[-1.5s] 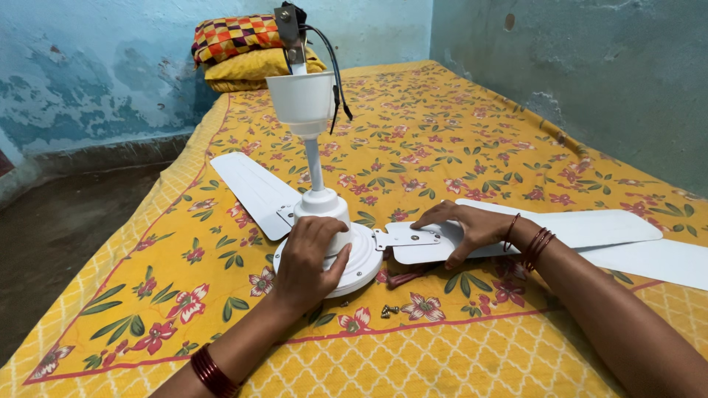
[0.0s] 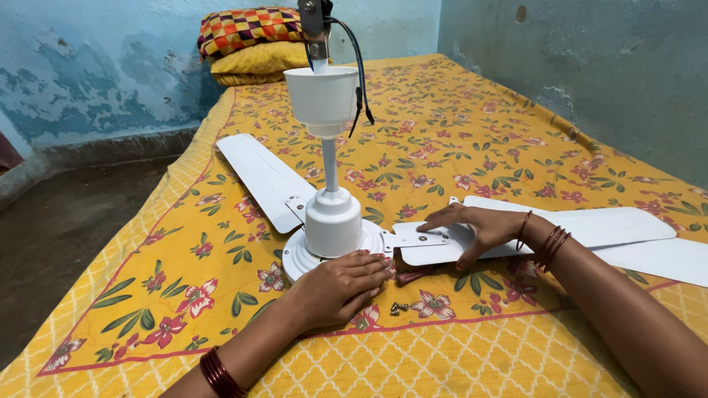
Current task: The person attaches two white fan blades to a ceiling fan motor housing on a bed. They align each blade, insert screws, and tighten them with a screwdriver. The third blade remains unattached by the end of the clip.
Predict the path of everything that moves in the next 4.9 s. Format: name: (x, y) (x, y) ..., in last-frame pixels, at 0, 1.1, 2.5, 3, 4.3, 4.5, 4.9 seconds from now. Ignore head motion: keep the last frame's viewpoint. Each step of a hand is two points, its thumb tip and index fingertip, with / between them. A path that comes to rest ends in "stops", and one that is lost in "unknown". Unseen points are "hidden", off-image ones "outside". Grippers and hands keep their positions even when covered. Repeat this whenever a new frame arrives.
white fan blade: (539, 232) (533, 227) (532, 230) (530, 230) (527, 227) stops
left hand: (376, 293)/(391, 273) (377, 294)/(391, 273) (380, 291)/(390, 275) (378, 290)/(388, 273) (345, 182)/(351, 185) stops
right hand: (461, 273)/(422, 230) (431, 266)/(417, 248) (401, 246)/(392, 243) (400, 247)/(391, 239) (388, 250)/(391, 243) stops

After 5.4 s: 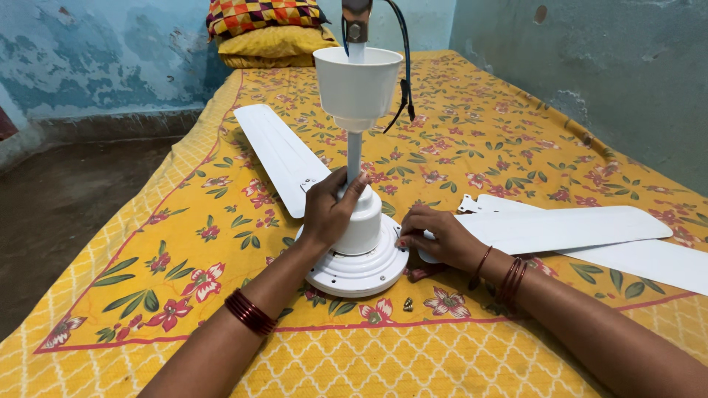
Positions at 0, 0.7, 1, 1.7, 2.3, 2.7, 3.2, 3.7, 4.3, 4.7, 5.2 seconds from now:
white fan blade: (544, 230) (545, 231) (545, 231) (545, 228) (555, 239) (558, 240) (557, 246) stops
left hand: (364, 176)/(364, 181) (363, 175)/(365, 183) (362, 185)/(362, 183) (353, 248)/(346, 193) (364, 250)/(345, 193) (364, 249)/(346, 194) (365, 249)/(346, 195) stops
right hand: (403, 243)/(405, 236) (405, 249)/(408, 242) (418, 243)/(409, 224) (464, 274)/(430, 228) (473, 281)/(429, 235) (473, 279)/(432, 234) (470, 284)/(433, 234) (467, 285)/(433, 234) (465, 290)/(430, 233) (421, 240)/(407, 229) (418, 245)/(409, 240)

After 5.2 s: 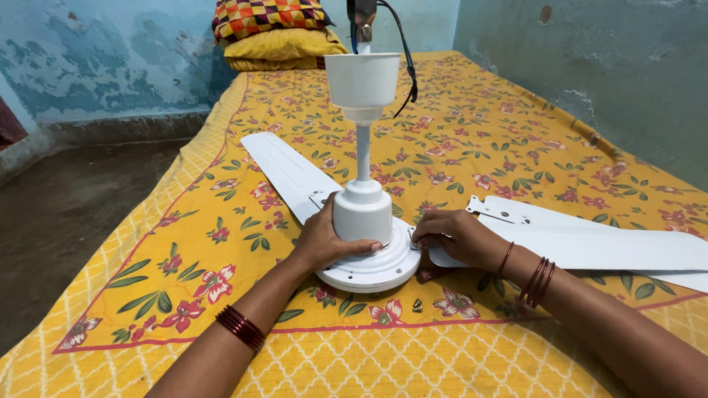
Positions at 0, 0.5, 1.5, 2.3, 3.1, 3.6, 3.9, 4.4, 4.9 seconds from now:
right hand: (425, 244)/(416, 239) (419, 247)/(415, 241) (430, 246)/(419, 239) (410, 243)/(418, 244) (421, 245)/(413, 238) (423, 247)/(419, 245) (412, 247)/(419, 244) (409, 240)/(418, 244) (423, 244)/(416, 236)

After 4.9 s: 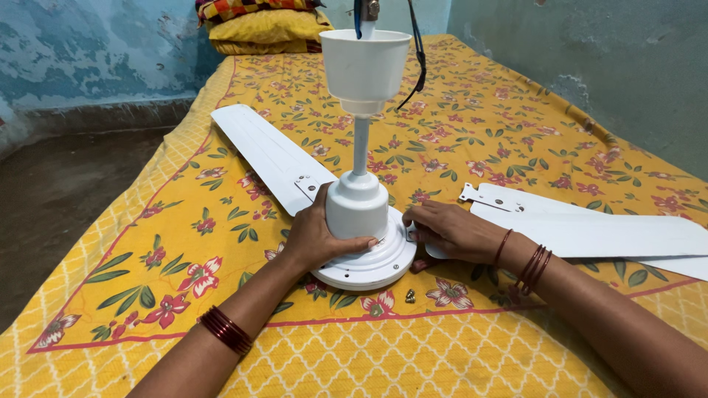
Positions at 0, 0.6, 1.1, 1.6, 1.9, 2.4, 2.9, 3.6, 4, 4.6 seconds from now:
white fan blade: (564, 235) (562, 234) (562, 234) (564, 233) (563, 231) (551, 205) (559, 210) (562, 215) (555, 219) (553, 217)
left hand: (374, 245)/(345, 186) (373, 244)/(343, 185) (373, 243)/(344, 186) (374, 240)/(345, 182) (373, 240)/(345, 182) (376, 241)/(346, 179) (360, 220)/(307, 154) (407, 222)/(411, 207) (312, 156)/(316, 149) (360, 158)/(363, 161)
right hand: (418, 235)/(411, 226) (415, 236)/(414, 234) (410, 234)/(413, 231) (450, 273)/(420, 208) (463, 273)/(417, 215) (478, 251)/(416, 218) (468, 264)/(414, 219) (447, 265)/(412, 214) (482, 269)/(428, 199) (477, 263)/(427, 206)

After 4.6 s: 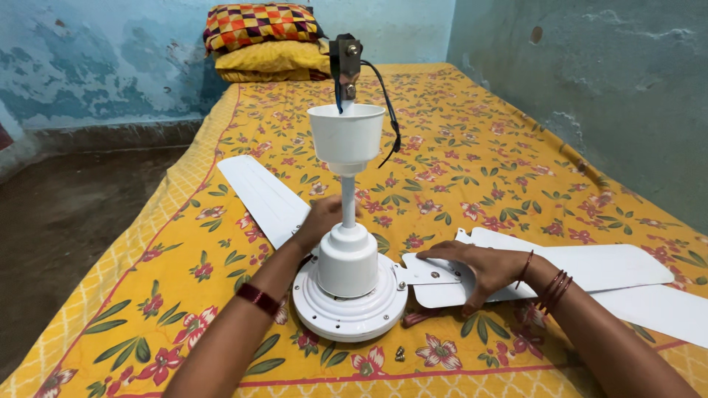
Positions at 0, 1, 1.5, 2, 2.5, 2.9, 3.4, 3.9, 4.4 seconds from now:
left hand: (356, 208)/(359, 209) (457, 315)/(444, 283) (452, 317)/(449, 300) (453, 314)/(447, 303) (453, 311)/(446, 309) stops
right hand: (469, 316)/(420, 256) (455, 298)/(416, 259) (415, 288)/(403, 281) (413, 281)/(401, 276) (413, 283)/(404, 278) stops

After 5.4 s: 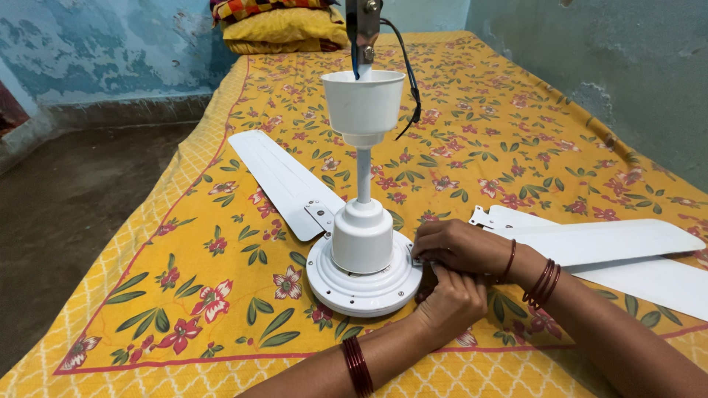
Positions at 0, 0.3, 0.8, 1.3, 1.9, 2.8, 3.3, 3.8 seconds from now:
left hand: (466, 292)/(458, 290) (466, 293)/(458, 291) (465, 293)/(457, 292) (464, 293)/(459, 291) (460, 293)/(455, 294) (405, 284)/(415, 276) (393, 292)/(404, 283) (397, 300)/(406, 293)
right hand: (426, 259)/(416, 255) (426, 259)/(418, 255) (424, 260)/(415, 256) (422, 263)/(413, 256) (419, 266)/(416, 257) (435, 334)/(423, 324) (421, 335)/(412, 324) (455, 297)/(445, 284)

